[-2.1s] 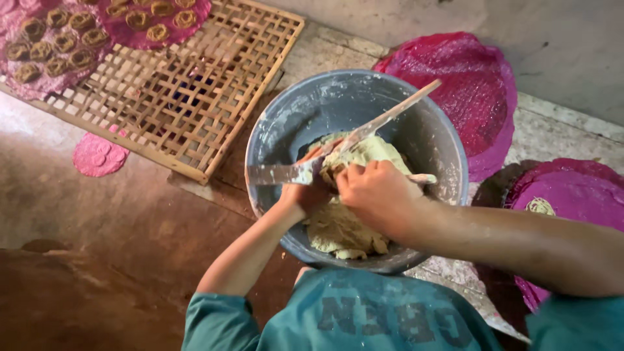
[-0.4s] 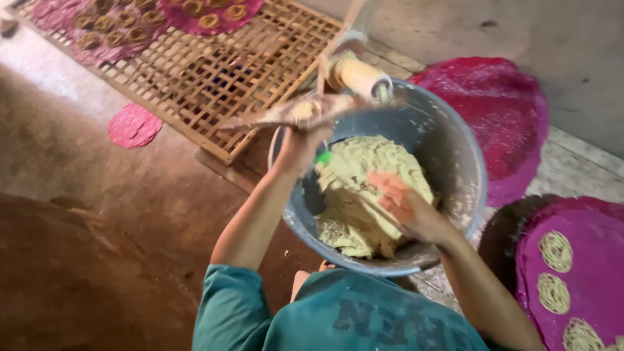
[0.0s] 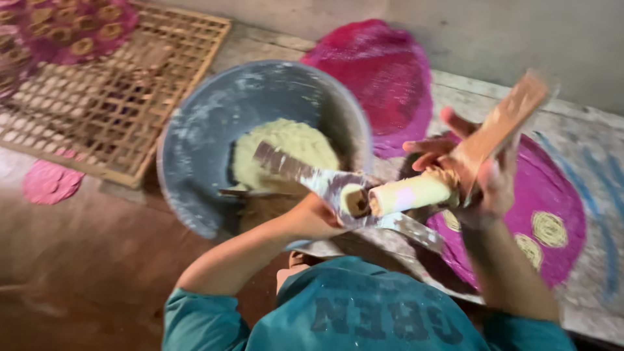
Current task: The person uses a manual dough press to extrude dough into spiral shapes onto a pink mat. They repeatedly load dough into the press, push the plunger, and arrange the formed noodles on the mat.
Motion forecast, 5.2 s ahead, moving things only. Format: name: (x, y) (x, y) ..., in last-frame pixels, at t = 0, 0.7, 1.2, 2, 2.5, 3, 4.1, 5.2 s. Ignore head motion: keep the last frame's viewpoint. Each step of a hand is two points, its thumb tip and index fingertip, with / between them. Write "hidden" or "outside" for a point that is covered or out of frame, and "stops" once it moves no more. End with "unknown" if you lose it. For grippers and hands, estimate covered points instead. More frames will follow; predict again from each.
wooden dough press: (390, 195) (527, 194) (538, 192) (521, 181) (519, 177) (525, 201) (542, 204) (471, 158)
small round pink mat: (517, 214) (517, 214) (517, 214) (517, 214) (517, 214) (517, 214) (488, 216) (474, 222)
round tray stacked with pink mats: (507, 210) (507, 210) (507, 210) (507, 210) (507, 210) (507, 210) (473, 208) (460, 215)
left hand: (369, 222)/(378, 190) (517, 222)/(540, 189) (500, 126)/(515, 129) (480, 119)/(489, 126) (478, 118)/(489, 125) (478, 180)/(482, 198) (411, 187)/(398, 172) (424, 102)/(439, 117)
right hand: (495, 167)/(483, 108) (603, 240)/(536, 237) (581, 223)/(550, 254) (549, 212)/(536, 246) (550, 209)/(541, 243) (567, 229)/(544, 257) (590, 235)/(533, 240) (500, 181)/(497, 207)

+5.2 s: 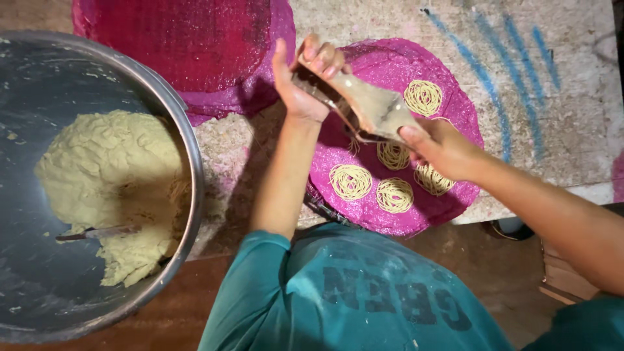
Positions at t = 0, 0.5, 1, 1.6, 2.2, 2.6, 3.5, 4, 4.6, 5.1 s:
wooden dough press: (366, 109) (369, 106) (388, 100) (399, 90) (437, 82) (425, 108) (420, 81) (420, 82) (439, 69) (472, 45)
left hand: (277, 43)/(306, 64) (279, 38)/(311, 58) (302, 42)/(331, 54) (333, 123)/(333, 98) (331, 129)/(340, 114) (376, 32)/(395, 31) (365, 17)/(368, 35) (367, 17)/(370, 34) (390, 58)/(405, 76) (399, 75)/(389, 47)
right hand: (407, 128)/(411, 153) (412, 126)/(414, 149) (429, 123)/(421, 128) (434, 121)/(426, 124) (479, 131)/(445, 135) (468, 117)/(457, 156) (462, 91)/(462, 126) (458, 92)/(455, 123) (480, 89)/(469, 102) (499, 86)/(487, 103)

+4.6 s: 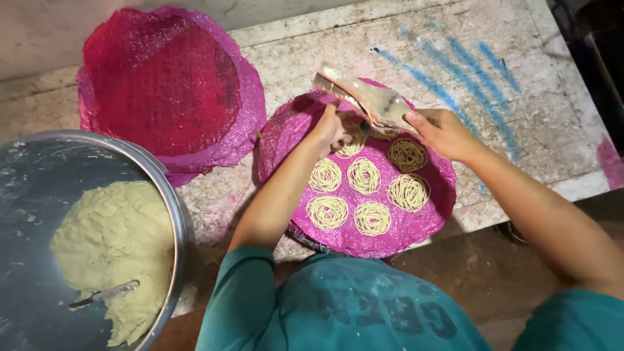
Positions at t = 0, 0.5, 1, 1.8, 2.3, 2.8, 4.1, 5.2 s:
wooden dough press: (372, 104) (389, 82) outside outside outside outside outside outside
metal knife: (104, 294) (104, 294) (104, 294) (104, 279) (105, 271) (133, 264) (60, 302) (38, 294)
left hand: (335, 102)/(355, 114) (340, 116)/(329, 94) (331, 343)/(339, 317) outside outside outside outside outside
right hand: (409, 115)/(409, 127) (422, 110)/(420, 126) outside/(348, 278) outside (88, 292)/(84, 284) (106, 298)/(114, 291) outside outside

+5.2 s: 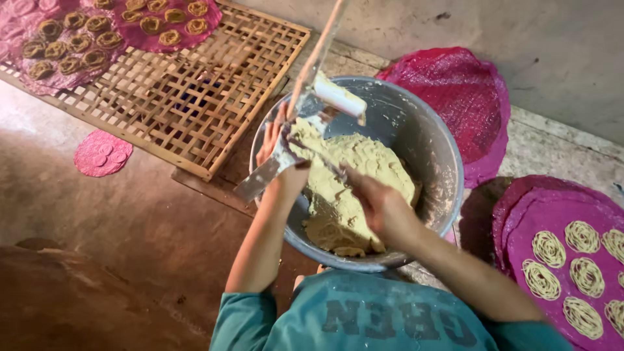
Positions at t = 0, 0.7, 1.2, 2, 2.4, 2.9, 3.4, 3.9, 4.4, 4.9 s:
wooden dough press: (297, 137) (274, 110) (415, 211) (556, 273) outside (588, 252) (570, 213) (550, 205) stops
metal knife: (324, 163) (330, 194) (316, 199) (293, 207) stops
small round pink mat: (580, 275) (580, 275) (580, 275) (580, 275) (548, 269) (552, 253) (548, 240) stops
round tray stacked with pink mats: (565, 263) (565, 263) (565, 263) (565, 263) (546, 257) (549, 239) (553, 233) stops
left hand: (306, 134)/(301, 116) (289, 130)/(287, 113) (390, 243)/(402, 222) (542, 308)/(557, 296) (533, 196)/(518, 159) (481, 207)/(462, 180) (545, 140)/(569, 143) (514, 138)/(525, 143) (518, 134)/(531, 139) (520, 135)/(534, 141)
right hand: (354, 193)/(342, 163) (356, 215)/(344, 188) (501, 198)/(461, 162) (607, 326)/(615, 263) outside (622, 307)/(581, 296) (610, 249)/(562, 268) (586, 234)/(561, 266) (589, 232)/(576, 264) (585, 236)/(574, 266)

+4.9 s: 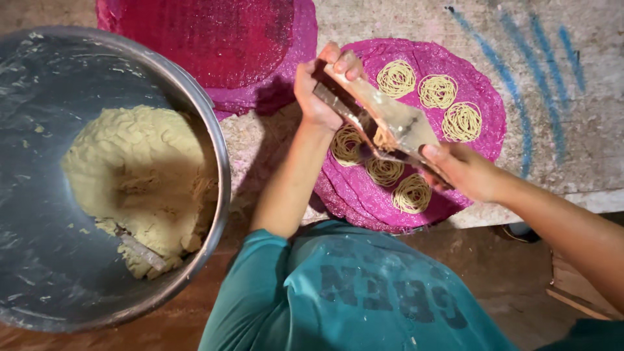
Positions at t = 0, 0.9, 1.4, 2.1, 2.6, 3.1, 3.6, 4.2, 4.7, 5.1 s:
wooden dough press: (388, 127) (474, 112) (532, 165) (552, 167) (552, 167) (552, 167) (552, 167) (583, 140) (404, 137) (370, 124)
small round pink mat: (411, 135) (411, 135) (410, 137) (407, 117) (407, 118) (558, 41) outside stops
left hand: (312, 57)/(330, 60) (334, 123)/(339, 102) (339, 124)/(332, 114) (356, 107)/(350, 101) (390, 97)/(386, 90) outside (500, 21)/(501, 0) (374, 75)/(371, 52) (292, 63)/(342, 65) (275, 73)/(299, 85)
right hand: (430, 148)/(431, 180) (513, 160)/(459, 149) (515, 188)/(542, 201) (512, 130)/(525, 125) (554, 127)/(555, 126) outside (591, 139)/(616, 118) (550, 186)/(564, 174) (446, 150)/(432, 180) (409, 129)/(417, 156)

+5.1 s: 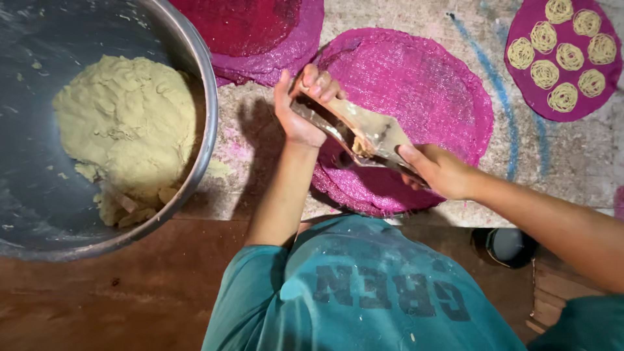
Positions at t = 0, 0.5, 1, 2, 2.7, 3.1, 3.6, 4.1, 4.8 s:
wooden dough press: (369, 137) (364, 136) (362, 134) (371, 101) (352, 99) (350, 97) (360, 92) (371, 86) (448, 79)
left hand: (283, 71)/(305, 87) (269, 70)/(295, 89) (272, 72)/(294, 88) (306, 144)/(296, 104) (280, 41)/(291, 62) (276, 39)/(284, 62) (290, 29)/(299, 49) (318, 78)/(339, 89) (387, 117)/(382, 61)
right hand: (405, 148)/(408, 176) (406, 145)/(411, 174) (405, 143)/(411, 171) (412, 123)/(400, 131) (387, 99)/(395, 123) (390, 98)/(397, 122) (399, 94)/(406, 117) (412, 97)/(412, 118) (480, 126)/(458, 129)

